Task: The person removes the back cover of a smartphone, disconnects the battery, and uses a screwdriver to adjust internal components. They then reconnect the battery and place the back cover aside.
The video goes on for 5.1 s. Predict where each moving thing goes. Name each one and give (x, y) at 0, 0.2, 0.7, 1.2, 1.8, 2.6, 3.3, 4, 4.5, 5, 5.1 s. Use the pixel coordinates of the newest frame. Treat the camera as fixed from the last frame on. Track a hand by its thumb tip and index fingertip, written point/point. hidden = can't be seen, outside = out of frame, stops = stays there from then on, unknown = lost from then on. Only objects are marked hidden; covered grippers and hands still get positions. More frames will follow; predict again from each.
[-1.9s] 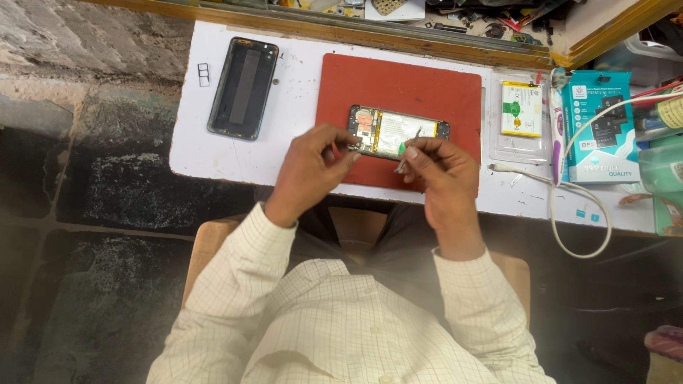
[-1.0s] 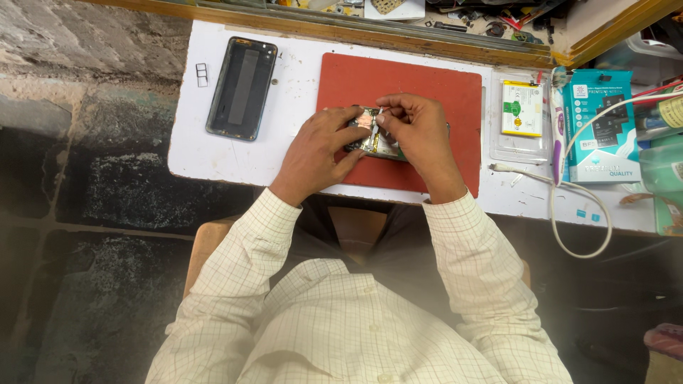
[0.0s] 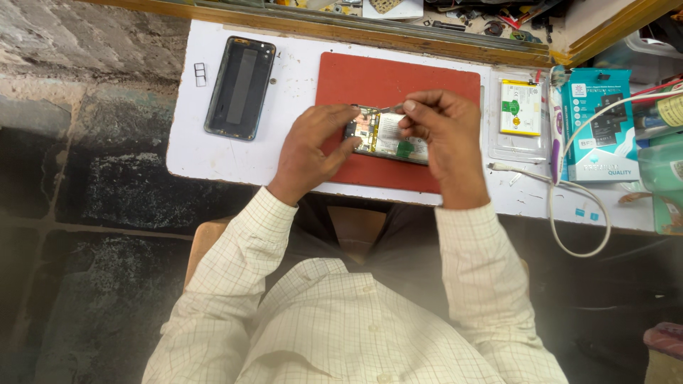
thin metal bracket: (386, 109) (376, 122) (385, 139) (392, 137) (388, 136) (378, 133) (377, 130) stops
left hand: (357, 142)/(356, 115) (357, 122)/(357, 108) (372, 114)/(375, 117) (379, 119)/(386, 121) (374, 116)/(378, 120) (364, 162)/(357, 102) (365, 167)/(371, 109) (363, 160)/(370, 114) (366, 164)/(373, 113) (364, 165)/(369, 86) (364, 161)/(368, 83)
right hand: (408, 108)/(407, 103) (399, 131)/(400, 128) (388, 162)/(393, 149) (401, 163)/(404, 155) (394, 163)/(398, 156) (382, 148)/(383, 145) (380, 143)/(380, 141) (376, 146)/(376, 142) (398, 139)/(400, 128) (397, 135)/(396, 111) (403, 170)/(404, 144)

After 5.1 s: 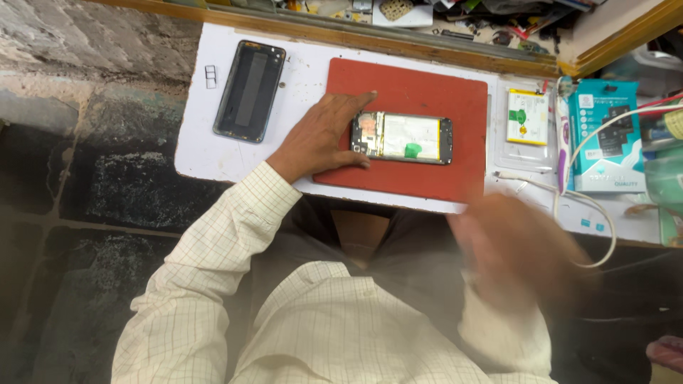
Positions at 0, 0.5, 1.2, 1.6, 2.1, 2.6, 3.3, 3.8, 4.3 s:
opened smartphone with exposed battery: (401, 138) (403, 135) (432, 100) (429, 102) stops
thin metal bracket: (379, 133) (379, 133) (411, 99) (428, 80) stops
left hand: (367, 168)/(373, 91) (365, 164)/(365, 102) (408, 92)/(410, 34) (414, 90)/(414, 41) (412, 83)/(413, 47) (408, 84)/(409, 56) stops
right hand: (407, 178)/(408, 153) (417, 202)/(427, 176) (444, 74)/(459, 61) (445, 81)/(459, 79) (445, 81)/(457, 77) (453, 79)/(451, 70) (453, 78)/(450, 72) (454, 89)/(455, 79) (448, 93)/(454, 81)

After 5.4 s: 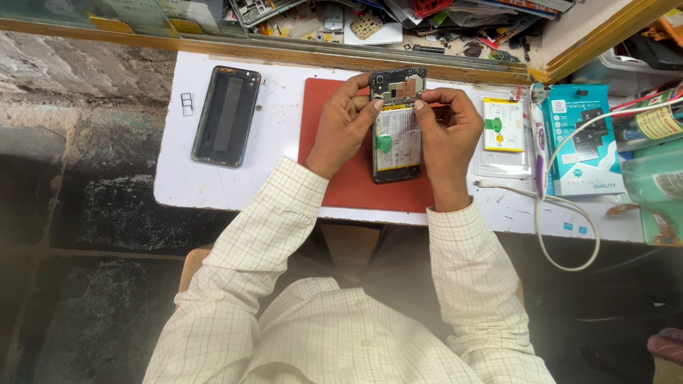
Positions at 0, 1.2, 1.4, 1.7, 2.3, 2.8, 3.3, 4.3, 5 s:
thin metal bracket: (399, 101) (398, 102) (399, 102) (398, 102) (397, 103) (397, 106) (455, 137) (371, 139) (375, 141)
left hand: (380, 103)/(380, 77) (379, 103)/(380, 77) (379, 103)/(379, 77) (379, 102)/(380, 77) (379, 104)/(378, 73) (378, 103)/(371, 71) (361, 113)/(356, 104) (365, 131)/(370, 121) (370, 133)/(369, 133)
right hand: (417, 103)/(423, 96) (420, 100)/(424, 95) (420, 100)/(425, 94) (419, 99)/(425, 96) (418, 104)/(422, 94) (416, 111)/(423, 108) (469, 125)/(488, 114) (374, 145)/(386, 137) (381, 161)/(384, 151)

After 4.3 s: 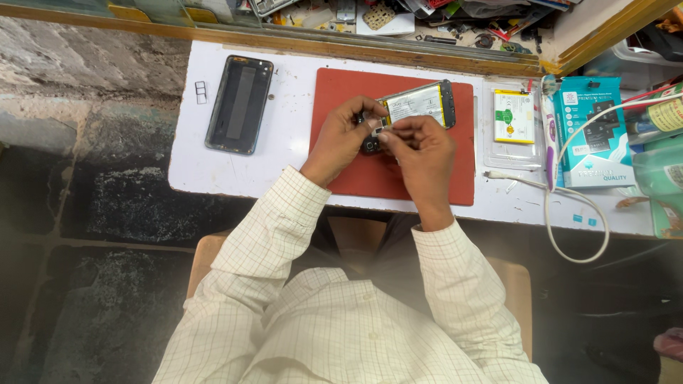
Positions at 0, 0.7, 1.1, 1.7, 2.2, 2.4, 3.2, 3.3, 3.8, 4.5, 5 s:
left hand: (376, 120)/(382, 111) (381, 122)/(380, 122) (375, 116)/(381, 99) (376, 117)/(383, 103) (375, 116)/(383, 103) (375, 116)/(383, 103) (374, 116)/(382, 104) (374, 116)/(382, 103) (372, 102)/(383, 107) (385, 99)/(380, 104) (381, 100)/(379, 101)
right hand: (385, 133)/(398, 125) (392, 149)/(395, 140) (402, 136)/(404, 128) (396, 135)/(396, 127) (394, 134)/(394, 126) (394, 134)/(395, 126) (391, 135)/(392, 128) (390, 135)/(392, 127) (387, 136)/(390, 128) (398, 138)/(413, 134) (398, 153)/(442, 130)

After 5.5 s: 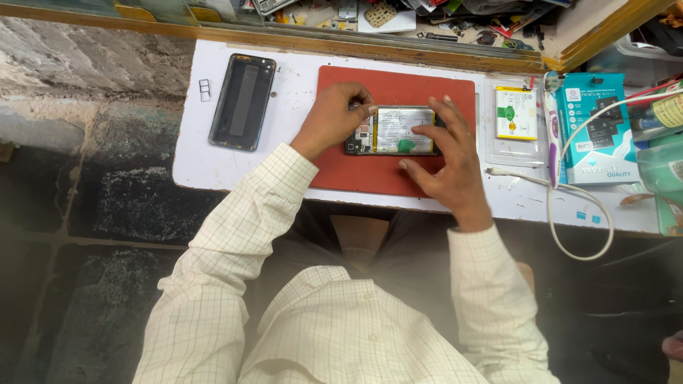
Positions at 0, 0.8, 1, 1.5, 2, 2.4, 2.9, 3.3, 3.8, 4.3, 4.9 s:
teal product box: (599, 129) (599, 129) (599, 129) (599, 129) (599, 129) (599, 129) (598, 117) (594, 117) (595, 116) (611, 100) (588, 125)
left hand: (373, 109)/(368, 107) (362, 165)/(370, 115) (365, 165)/(371, 123) (337, 156)/(333, 125) (267, 138)/(220, 104) (265, 135)/(218, 109) (265, 134)/(219, 110) (263, 133)/(219, 110) (261, 132)/(221, 112) (257, 134)/(219, 112) (260, 130)/(218, 107)
right hand: (404, 162)/(417, 134) (408, 171)/(408, 137) (407, 172)/(407, 138) (409, 169)/(412, 139) (563, 141)/(574, 137) (570, 153)/(582, 146) (559, 154)/(604, 133) (579, 150)/(602, 140) (566, 155)/(615, 128) (602, 137)/(618, 124) (611, 183)/(619, 177)

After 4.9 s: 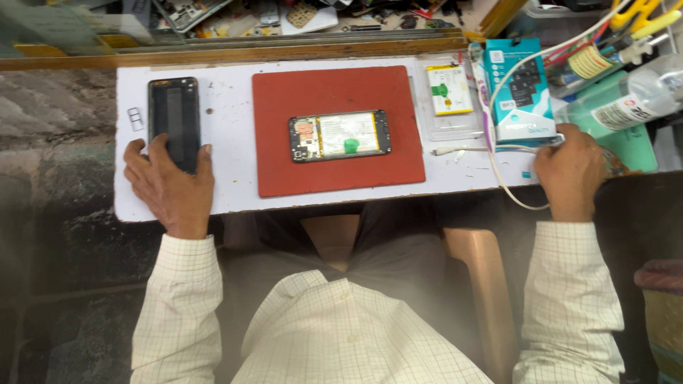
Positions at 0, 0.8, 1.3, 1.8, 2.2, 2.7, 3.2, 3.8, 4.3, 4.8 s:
small grey screwdriver: (557, 140) (583, 145) (536, 146) (416, 155) stops
left hand: (209, 154)/(161, 139) (231, 156)/(187, 138) (307, 173)/(293, 112) (232, 119)/(218, 96) (214, 93)/(208, 84) (213, 86)/(206, 87) (231, 93)/(225, 94) (254, 72)/(254, 77) (212, 93)/(207, 91) (206, 86)/(201, 90)
right hand: (552, 145)/(558, 138) (585, 161)/(596, 152) (540, 161)/(550, 152) (422, 155)/(424, 143) (411, 154)/(411, 141) (410, 159)/(407, 147) stops

